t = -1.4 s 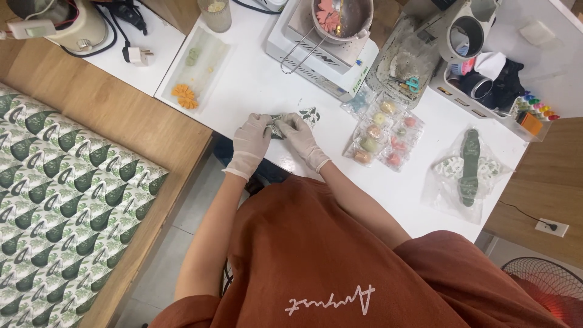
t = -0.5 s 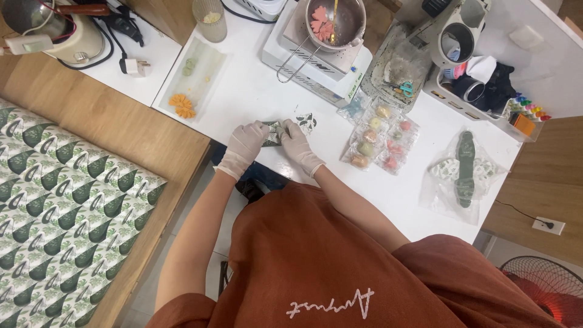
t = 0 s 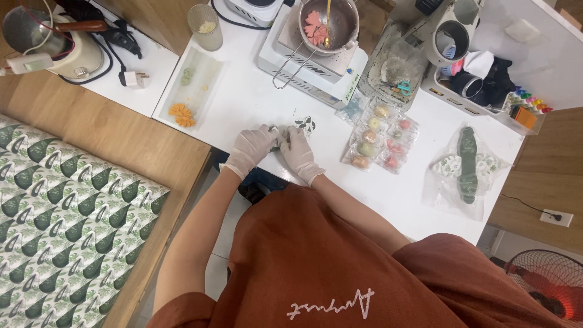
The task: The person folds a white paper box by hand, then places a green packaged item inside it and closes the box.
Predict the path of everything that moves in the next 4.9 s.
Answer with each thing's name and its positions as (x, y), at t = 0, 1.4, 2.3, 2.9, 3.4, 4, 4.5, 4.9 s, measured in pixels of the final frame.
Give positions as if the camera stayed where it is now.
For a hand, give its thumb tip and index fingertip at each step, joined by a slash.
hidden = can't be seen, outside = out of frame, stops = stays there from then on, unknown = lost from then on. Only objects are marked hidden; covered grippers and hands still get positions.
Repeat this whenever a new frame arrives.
folded green leaf-print paper box: (276, 137) (260, 152) (245, 186) (113, 171) (34, 116) (50, 115) (39, 100) (39, 100)
left hand: (274, 141)/(269, 135) (261, 176)/(248, 168) (247, 231)/(198, 213) (123, 195)/(75, 174) (43, 127)/outside (82, 126)/(59, 112) (141, 131)/(129, 119) (288, 218)/(288, 203)
right hand: (279, 138)/(285, 136) (264, 170)/(260, 136) (257, 197)/(245, 170) (198, 229)/(196, 191) (251, 237)/(256, 211) (253, 229)/(253, 210) (257, 229)/(258, 212) (313, 227)/(318, 208)

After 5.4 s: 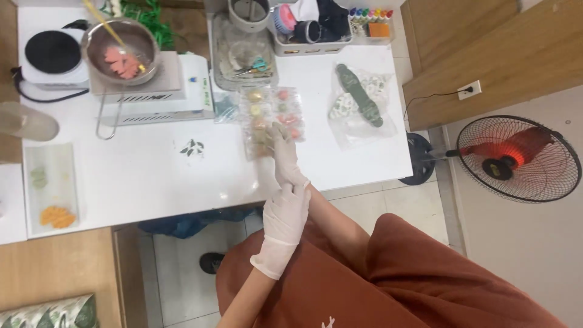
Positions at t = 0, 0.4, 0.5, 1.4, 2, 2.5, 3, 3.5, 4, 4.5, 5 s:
four-petal paper box blank, white inside and green outside: (359, 95) (359, 95) (359, 95) (359, 95) (359, 95) (359, 95) (359, 95) (359, 95) (350, 92) (359, 130) (442, 109)
flat green leaf-print paper box blank: hidden hidden hidden hidden hidden hidden hidden hidden hidden (362, 124) (450, 98)
left hand: (304, 194)/(297, 194) (332, 166)/(327, 169) (323, 161)/(318, 164) (306, 155)/(303, 155) (305, 151)/(304, 152) (311, 121)/(307, 115) (321, 119)/(310, 103) (321, 119)/(316, 100) (317, 116)/(317, 128) (315, 109)/(320, 115) (307, 113)/(317, 115)
right hand: (271, 129)/(273, 124) (367, 116)/(370, 115) (381, 130)/(383, 129) (391, 101)/(387, 104) (365, 106)/(357, 100) (344, 99)/(341, 98) (319, 117)/(316, 114) (329, 116)/(324, 115) (333, 111)/(332, 111) (371, 149)/(363, 149) (454, 134)/(449, 132)

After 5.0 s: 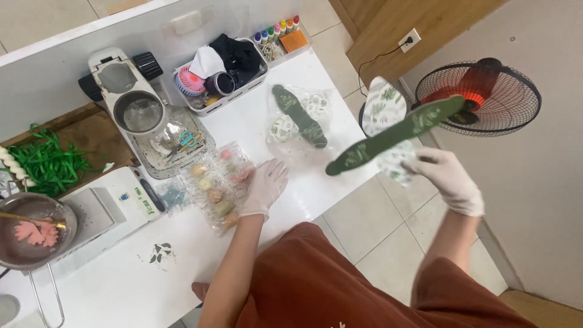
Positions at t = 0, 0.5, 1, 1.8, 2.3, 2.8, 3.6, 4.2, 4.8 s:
four-petal paper box blank, white inside and green outside: (394, 135) (294, 127) (313, 103) outside outside outside outside outside outside
flat green leaf-print paper box blank: (394, 135) (296, 117) (292, 112) stops
left hand: (267, 163)/(278, 159) (240, 203)/(253, 189) (229, 229)/(239, 218) (175, 266)/(166, 245) (178, 315)/(145, 301) (197, 320)/(168, 306) outside outside outside
right hand: (409, 165)/(405, 160) (304, 139)/(304, 138) (329, 110)/(331, 110) (214, 243)/(193, 225) (169, 293)/(168, 285) (191, 286)/(184, 293) (166, 319)/(161, 304) (152, 264)/(157, 261) (84, 324)/(98, 323)

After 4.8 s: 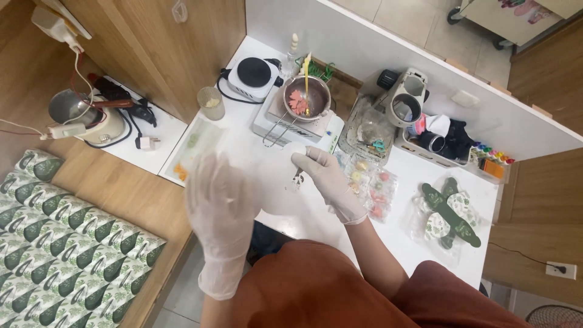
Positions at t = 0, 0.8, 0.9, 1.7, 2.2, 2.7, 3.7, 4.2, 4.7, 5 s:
four-petal paper box blank, white inside and green outside: (273, 187) (293, 188) (296, 187) (292, 215) (289, 246) (255, 213) (284, 207) (279, 208) (288, 219) (286, 220)
left hand: (244, 178)/(222, 155) (306, 172)/(309, 162) (304, 176)/(307, 169) (306, 213)/(309, 195) (309, 226)/(313, 193) (223, 181)/(219, 174) (279, 177)/(278, 163) (280, 176)/(277, 168) (286, 189)/(288, 182) (282, 191)/(280, 188)
right hand: (295, 159)/(294, 167) (313, 167)/(310, 161) (311, 172)/(305, 166) (307, 199)/(304, 190) (309, 207)/(308, 198) (311, 175)/(314, 172) (288, 172)/(289, 163) (286, 169)/(288, 163) (296, 181)/(289, 173) (287, 199)/(283, 193)

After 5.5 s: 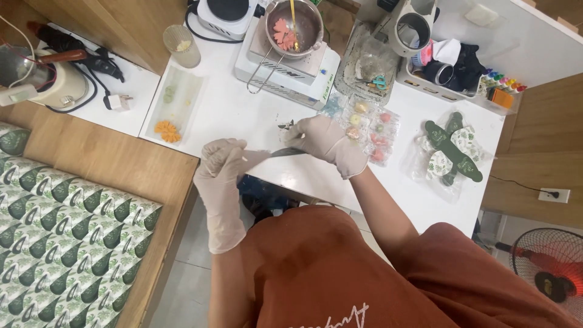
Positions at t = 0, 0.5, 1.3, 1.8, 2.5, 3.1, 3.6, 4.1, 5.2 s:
four-petal paper box blank, white inside and green outside: (260, 157) (248, 157) (278, 127) (289, 147) (280, 165) (274, 188) (264, 201) (250, 159) (286, 107)
left hand: (239, 151)/(238, 146) (172, 159)/(179, 148) (221, 148)/(204, 137) (285, 119)/(288, 101) (279, 128)/(280, 119) (291, 155)/(285, 129) (277, 170)/(275, 145) (203, 132)/(202, 122) (278, 115)/(264, 73)
right hand: (290, 145)/(289, 139) (296, 110)/(289, 112) (304, 101)/(305, 100) (302, 113)/(304, 110) (291, 124)/(284, 119) (299, 144)/(294, 125) (342, 113)/(351, 97) (316, 114)/(298, 112) (319, 111)/(324, 67)

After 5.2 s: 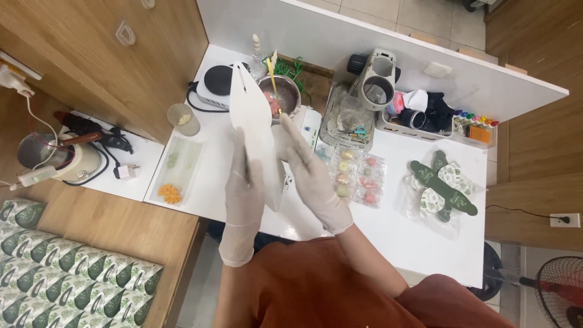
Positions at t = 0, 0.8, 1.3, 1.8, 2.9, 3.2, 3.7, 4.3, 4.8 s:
four-petal paper box blank, white inside and green outside: (261, 155) (252, 170) (261, 193) (276, 189) (276, 171) (263, 162) (289, 187) (285, 187) (264, 216)
left hand: (255, 162)/(239, 130) (213, 173)/(223, 155) (219, 179)/(244, 162) (226, 185)/(255, 165) (253, 192)/(236, 163) (257, 202)/(241, 168) (268, 221)/(269, 193) (274, 213)/(280, 191) (244, 198)/(250, 189)
right hand: (289, 154)/(287, 119) (305, 153)/(292, 133) (286, 176)/(270, 179) (307, 168)/(301, 161) (321, 172)/(319, 165) (303, 184)/(302, 173) (326, 177)/(324, 161) (304, 200)/(295, 179) (271, 229)/(255, 209)

